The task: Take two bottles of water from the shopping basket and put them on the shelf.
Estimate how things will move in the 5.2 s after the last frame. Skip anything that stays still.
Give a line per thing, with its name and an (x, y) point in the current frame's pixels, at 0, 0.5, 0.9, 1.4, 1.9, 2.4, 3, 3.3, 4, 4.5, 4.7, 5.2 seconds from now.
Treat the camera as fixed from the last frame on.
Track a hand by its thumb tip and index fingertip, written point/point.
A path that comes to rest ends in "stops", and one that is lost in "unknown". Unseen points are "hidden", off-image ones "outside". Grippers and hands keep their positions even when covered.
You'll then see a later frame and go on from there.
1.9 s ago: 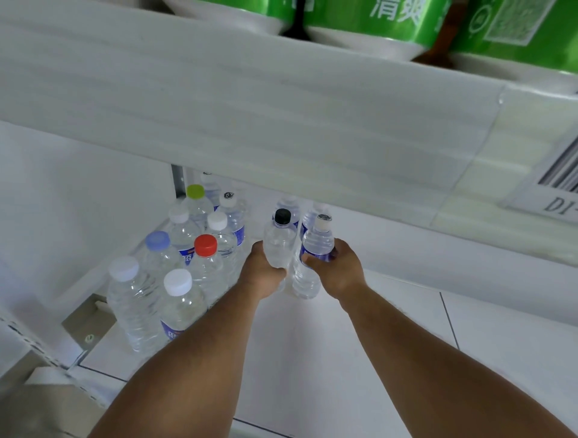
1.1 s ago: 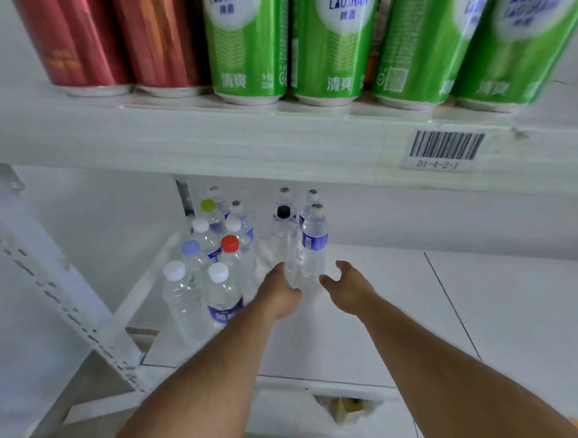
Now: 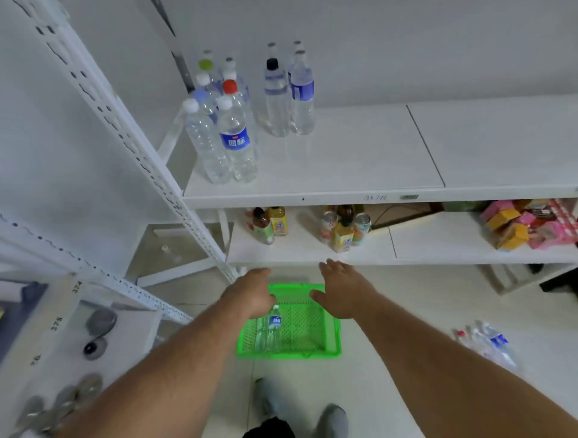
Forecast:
unlabeled bottle with white cap: (262, 331) (262, 331) (262, 331) (262, 331) (262, 331) (279, 331) (273, 316) (260, 294) (200, 267) (226, 223) (253, 208) (281, 169)
water bottle with dark blue label: (275, 327) (275, 327) (275, 327) (275, 327) (275, 327) (290, 328) (289, 314) (280, 289) (224, 260) (263, 218) (301, 192) (329, 144)
left hand: (275, 297)/(269, 268) (230, 325)/(227, 301) (221, 319)/(220, 306) (256, 330)/(253, 324) (266, 332)/(259, 322) (282, 331)/(271, 333) (276, 325)/(272, 322) (263, 306)/(259, 299) (199, 299)/(192, 277) (231, 256)/(221, 231) (262, 237)/(250, 218) (294, 192)/(280, 176)
right hand: (310, 290)/(322, 260) (273, 314)/(289, 290) (252, 314)/(267, 298) (272, 325)/(278, 315) (275, 329)/(275, 318) (283, 314)/(291, 321) (283, 303)/(288, 307) (274, 278)/(278, 283) (210, 237)/(221, 237) (247, 183)/(261, 189) (289, 159)/(297, 165) (318, 114)/(324, 119)

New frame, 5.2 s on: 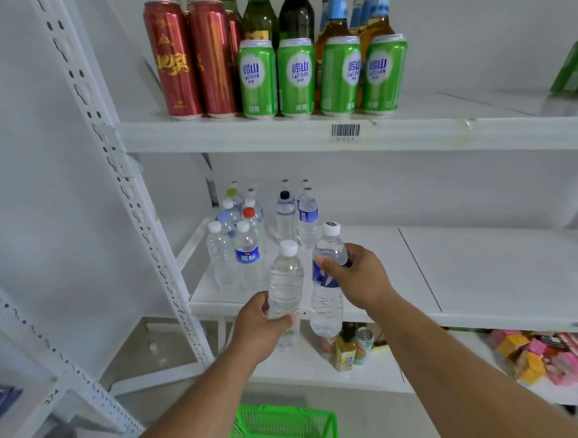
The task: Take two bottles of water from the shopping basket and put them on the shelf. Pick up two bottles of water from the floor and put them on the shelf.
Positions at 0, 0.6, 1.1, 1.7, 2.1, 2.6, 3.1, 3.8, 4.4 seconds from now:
unlabeled bottle with white cap: (285, 292) (288, 250) (288, 235) (288, 226) (289, 226) (289, 227) (289, 227) (289, 227) hidden
water bottle with dark blue label: (328, 279) (317, 235) (313, 226) (310, 221) (310, 220) (311, 225) (310, 229) (310, 229) hidden
left hand: (296, 317)/(284, 299) (295, 267)/(285, 256) (296, 248)/(287, 238) (296, 239)/(288, 229) (296, 239)/(286, 227) (294, 245)/(280, 232) (294, 275)/(290, 249) (372, 375)/(365, 337) outside
right hand: (319, 255)/(325, 258) (313, 223)/(315, 226) (307, 219)/(312, 218) (307, 218)/(310, 215) (305, 220)/(308, 212) (308, 230)/(318, 223) (305, 268)/(322, 247) (387, 382)/(403, 346) outside

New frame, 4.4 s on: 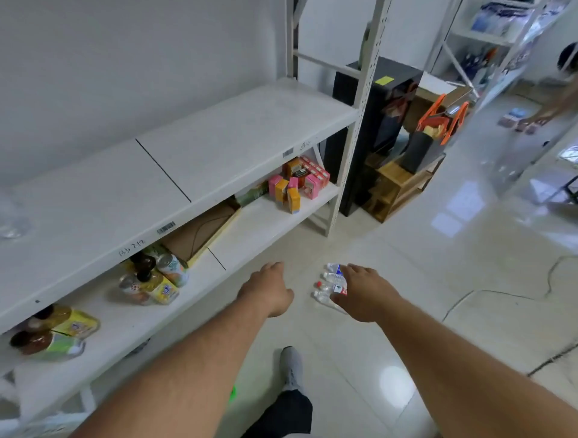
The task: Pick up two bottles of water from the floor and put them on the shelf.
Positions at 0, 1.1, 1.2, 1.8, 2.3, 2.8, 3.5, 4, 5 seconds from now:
unlabeled ribbed bottle with white cap: (327, 301) (327, 301) (327, 301) (327, 301) (327, 301) (327, 301) (328, 313) (321, 298) (309, 209)
water bottle with red cap and label: (329, 289) (329, 289) (329, 289) (329, 289) (329, 289) (329, 289) (331, 302) (323, 283) (331, 148)
left hand: (291, 288)/(279, 260) (344, 215)/(322, 212) (347, 222)/(323, 221) (345, 261)/(325, 265) (338, 290)/(327, 297) (338, 304)/(330, 312) (336, 310)/(333, 313) (329, 295)/(323, 300) (337, 203)/(324, 196)
right hand: (330, 292)/(340, 273) (365, 201)/(361, 193) (368, 204)/(363, 197) (362, 233)/(357, 226) (341, 270)/(336, 268) (340, 288)/(337, 288) (324, 304)/(326, 302) (317, 283)/(318, 281) (331, 136)/(318, 136)

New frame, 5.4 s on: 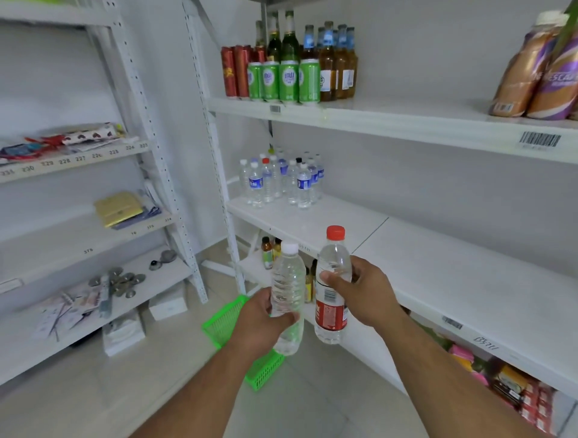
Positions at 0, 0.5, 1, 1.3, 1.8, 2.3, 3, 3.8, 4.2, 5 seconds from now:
unlabeled ribbed bottle with white cap: (288, 298) (208, 260) (196, 238) (213, 215) (239, 196) (256, 184) (281, 185) (285, 186) stops
water bottle with red cap and label: (332, 285) (247, 247) (227, 226) (242, 205) (259, 190) (267, 181) (286, 183) (293, 187) (296, 192) (296, 192)
left hand: (297, 316)/(290, 297) (220, 276)/(216, 259) (204, 252)/(203, 239) (219, 228)/(219, 217) (242, 206)/(243, 198) (257, 193)/(257, 186) (283, 192)/(284, 184) (286, 194)/(287, 184) (279, 195)/(279, 186) (255, 221)/(271, 215)
right hand: (325, 271)/(331, 265) (239, 236)/(248, 233) (219, 217)/(227, 214) (236, 197)/(243, 193) (254, 183)/(260, 179) (264, 175)/(269, 172) (281, 182)/(286, 174) (286, 186)/(294, 176) (286, 191)/(303, 189) (261, 217)/(283, 216)

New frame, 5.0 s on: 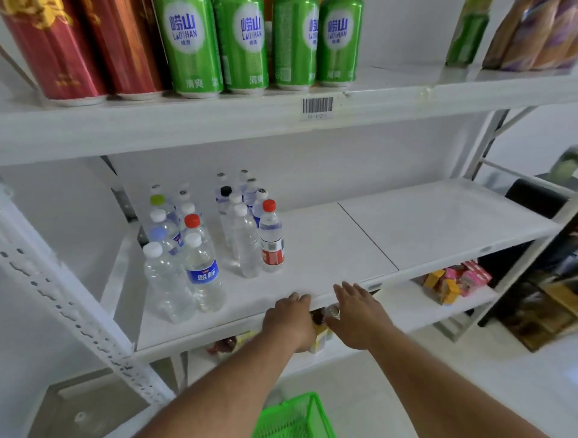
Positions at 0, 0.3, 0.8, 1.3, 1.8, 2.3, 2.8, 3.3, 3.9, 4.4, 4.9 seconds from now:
unlabeled ribbed bottle with white cap: hidden (478, 406) (478, 406) (478, 406) (478, 406) (478, 406) (478, 406) (478, 406) (475, 410) (477, 401) (538, 341)
water bottle with blue and yellow label: hidden (481, 397) (481, 397) (481, 397) (481, 397) (481, 397) (481, 397) (481, 397) (482, 395) (484, 380) (548, 299)
left hand: (310, 325)/(309, 294) (394, 351)/(389, 320) (577, 414)/(551, 377) outside outside/(550, 298) (556, 311)/(522, 305) (560, 361)/(532, 365) (494, 400)/(478, 410) (484, 409)/(479, 416) (486, 401)/(484, 412) (555, 346)/(543, 343)
right hand: (323, 310)/(338, 279) (412, 343)/(430, 314) outside outside outside outside/(573, 289) (569, 334)/(547, 325) (483, 382)/(481, 374) (473, 390)/(476, 391) (475, 377)/(476, 376) (536, 298)/(526, 293)

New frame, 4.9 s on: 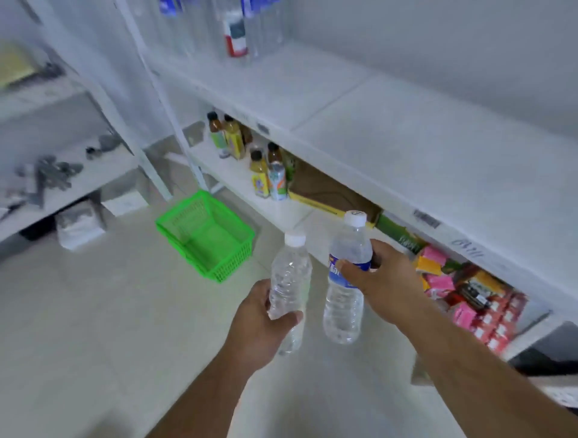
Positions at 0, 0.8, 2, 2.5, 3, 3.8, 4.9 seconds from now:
unlabeled ribbed bottle with white cap: (290, 293) (8, 146) (60, 19) (128, 16) (161, 14) (194, 16) (201, 23)
water bottle with blue and yellow label: (348, 277) outside outside outside outside outside (195, 3)
left hand: (297, 317)/(286, 296) (17, 178)/outside (58, 31)/(54, 11) (126, 27)/(126, 11) (156, 23)/(159, 11) (189, 24)/(193, 11) (197, 33)/(198, 19)
right hand: (342, 264)/(346, 254) outside outside outside outside outside (192, 15)/(209, 4)

